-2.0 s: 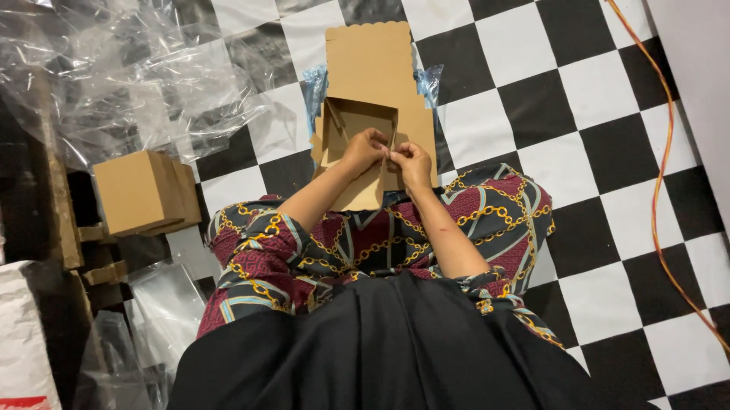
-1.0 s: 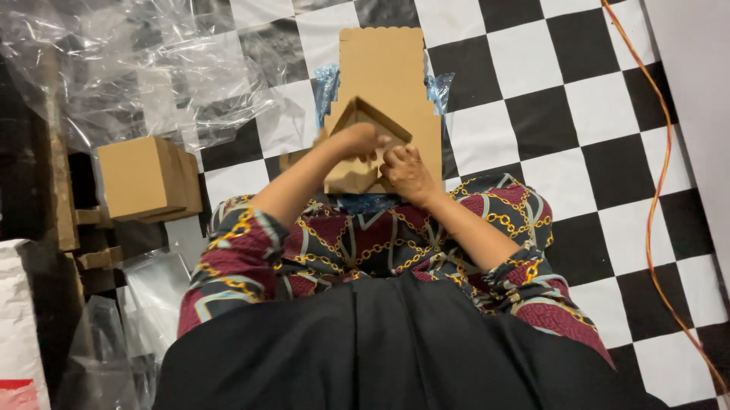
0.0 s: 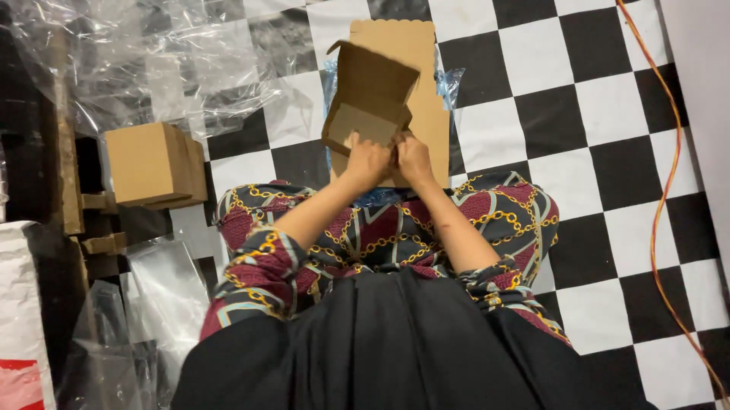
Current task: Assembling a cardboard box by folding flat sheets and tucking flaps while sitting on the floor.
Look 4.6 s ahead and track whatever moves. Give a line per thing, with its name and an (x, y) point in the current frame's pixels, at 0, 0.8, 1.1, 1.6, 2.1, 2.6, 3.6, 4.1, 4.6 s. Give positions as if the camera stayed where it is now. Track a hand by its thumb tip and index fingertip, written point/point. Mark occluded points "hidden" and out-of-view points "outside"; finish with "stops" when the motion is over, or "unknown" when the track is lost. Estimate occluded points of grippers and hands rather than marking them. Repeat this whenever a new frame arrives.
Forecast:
partly folded brown cardboard box with scalloped lid: (367, 110) (365, 128) (365, 129) (364, 128) (366, 126) (366, 126) (370, 126) (373, 126) (376, 126)
left hand: (387, 162)/(384, 158) (392, 150)/(387, 151) (378, 142)/(381, 141) (385, 143)/(387, 139) (403, 138)/(400, 135) (400, 142)/(399, 135) (404, 135)/(399, 146) (394, 137)/(390, 137) (401, 138)/(394, 146)
right hand: (399, 137)/(397, 137) (400, 153)/(413, 137) (393, 149)/(408, 134) (393, 144)/(408, 129) (399, 144)/(411, 128) (395, 143)/(410, 127) (395, 140)/(408, 129) (400, 136)/(409, 129) (410, 137)/(416, 133)

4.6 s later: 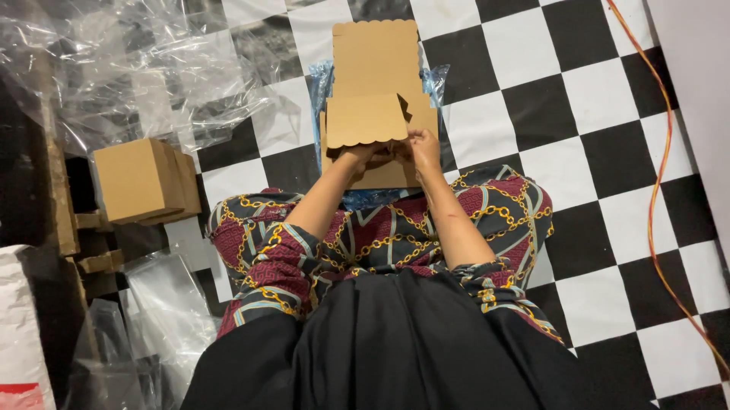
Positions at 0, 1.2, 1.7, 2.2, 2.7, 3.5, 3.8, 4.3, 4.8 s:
partly folded brown cardboard box with scalloped lid: (366, 130) (372, 131) (380, 133) (373, 137) (377, 124) (391, 108) (385, 118) (372, 123) (361, 136)
left hand: (391, 141)/(385, 149) (391, 132)/(388, 138) (402, 152)/(388, 141) (394, 158)/(391, 154) (405, 101)/(407, 100) (413, 134)/(422, 114) (408, 168)/(403, 150) (397, 156)/(388, 153) (386, 143)/(385, 137)
right hand: (402, 138)/(407, 134) (401, 147)/(408, 137) (403, 153)/(403, 141) (393, 147)/(394, 150) (382, 170)/(387, 167) (432, 134)/(440, 127) (426, 135)/(423, 131) (412, 134)/(412, 131) (404, 160)/(410, 154)

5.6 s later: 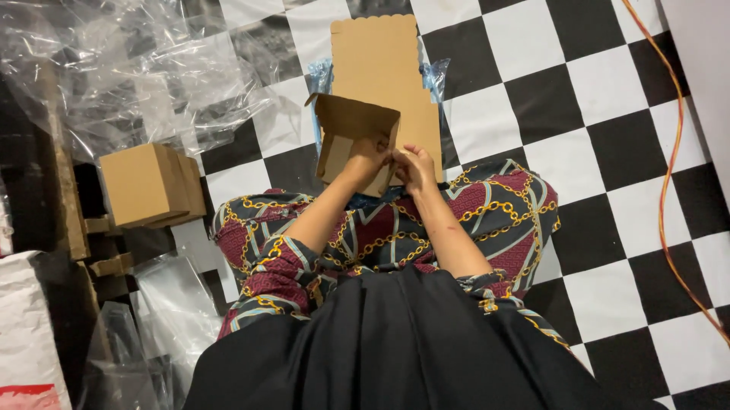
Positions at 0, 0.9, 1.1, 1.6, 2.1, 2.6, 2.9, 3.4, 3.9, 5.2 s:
left hand: (399, 152)/(386, 157) (394, 153)/(397, 154) (395, 153)/(398, 154) (391, 157)/(394, 158) (381, 163)/(377, 164) (386, 130)/(373, 126) (377, 121)/(371, 123) (377, 132)/(371, 132) (380, 137)/(377, 139) (382, 135)/(380, 134)
right hand: (394, 152)/(406, 146) (401, 154)/(408, 142) (408, 152)/(411, 144) (393, 142)/(390, 146) (403, 148)/(402, 145) (384, 140)/(385, 127) (394, 146)/(391, 123) (394, 131)/(398, 134) (389, 138)/(393, 139) (395, 136)/(395, 134)

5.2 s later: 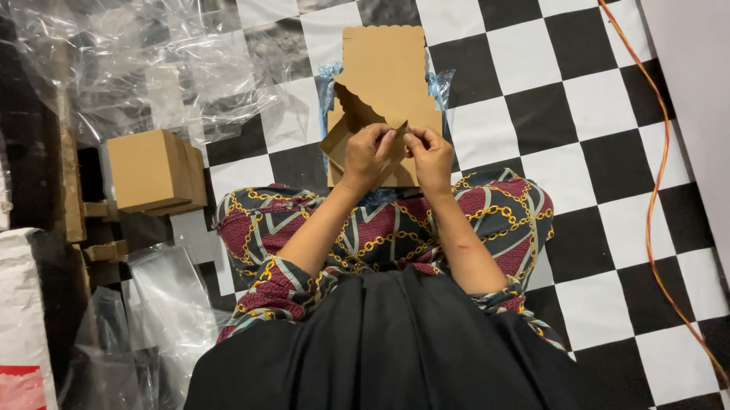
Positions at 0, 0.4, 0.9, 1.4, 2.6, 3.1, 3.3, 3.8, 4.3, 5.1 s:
partly folded brown cardboard box with scalloped lid: (360, 137) (365, 134) (369, 136) (376, 147) (366, 150) (367, 145) (365, 143) (370, 147) (372, 147) (373, 157)
left hand: (394, 133)/(391, 132) (394, 128)/(398, 126) (400, 122)/(402, 124) (407, 128)/(403, 125) (324, 122)/(330, 103) (381, 148)/(379, 141) (374, 142)/(372, 137) (387, 146)/(383, 147) (397, 155)/(395, 152) (401, 167)/(401, 154)
right hand: (406, 134)/(406, 133) (407, 128)/(411, 127) (404, 132)/(414, 124) (410, 129)/(398, 112) (404, 153)/(399, 147) (397, 157)/(393, 150) (392, 153)/(389, 140) (398, 151)/(395, 149) (400, 157)/(400, 156) (406, 161)/(405, 162)

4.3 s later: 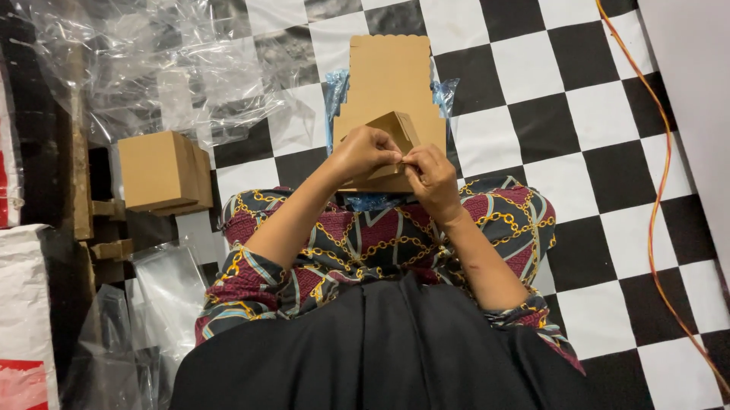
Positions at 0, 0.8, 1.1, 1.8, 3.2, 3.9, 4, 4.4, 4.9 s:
partly folded brown cardboard box with scalloped lid: (376, 151) (377, 162) (377, 161) (374, 165) (391, 159) (376, 160) (376, 157) (372, 156) (374, 162)
left hand: (401, 160)/(399, 157) (405, 172)/(404, 159) (406, 174)/(405, 160) (394, 160)/(399, 155) (386, 175)/(384, 169) (372, 150)/(375, 149) (368, 151)/(374, 151) (376, 151)/(383, 152) (392, 163)/(392, 152)
right hand: (404, 162)/(404, 161) (410, 165)/(409, 166) (410, 164)/(413, 166) (404, 165)/(404, 162) (392, 173)/(386, 174) (376, 165)/(377, 153) (382, 160)/(383, 153) (389, 160)/(387, 156) (393, 158)/(393, 156)

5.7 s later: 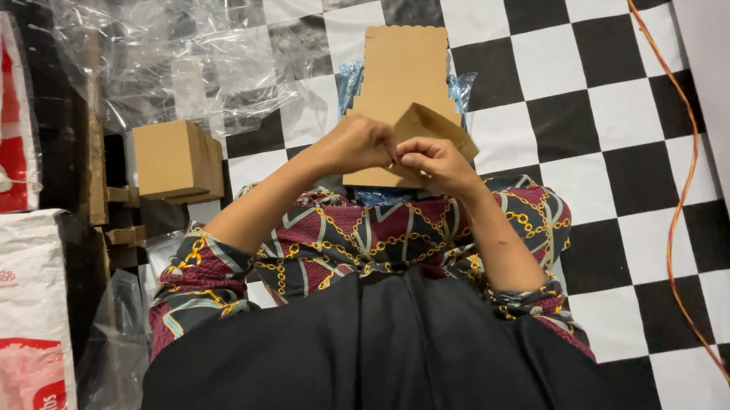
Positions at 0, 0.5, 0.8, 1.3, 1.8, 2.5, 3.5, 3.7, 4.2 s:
partly folded brown cardboard box with scalloped lid: (424, 146) (395, 139) (398, 164) (396, 170) (394, 172) (389, 169) (391, 155) (395, 156) (405, 155)
left hand: (389, 160)/(392, 157) (418, 159)/(418, 150) (427, 178)/(427, 173) (435, 188)/(436, 185) (438, 181)/(438, 180) (435, 177)/(436, 170) (436, 161)/(430, 143) (432, 160)/(422, 139) (423, 162)/(415, 135)
right hand: (403, 156)/(396, 151) (429, 149)/(422, 149) (439, 173)/(439, 157) (448, 180)/(452, 158) (446, 177)/(449, 155) (447, 165)/(445, 156) (448, 155)/(453, 141) (431, 159)/(437, 149) (430, 157)/(428, 160)

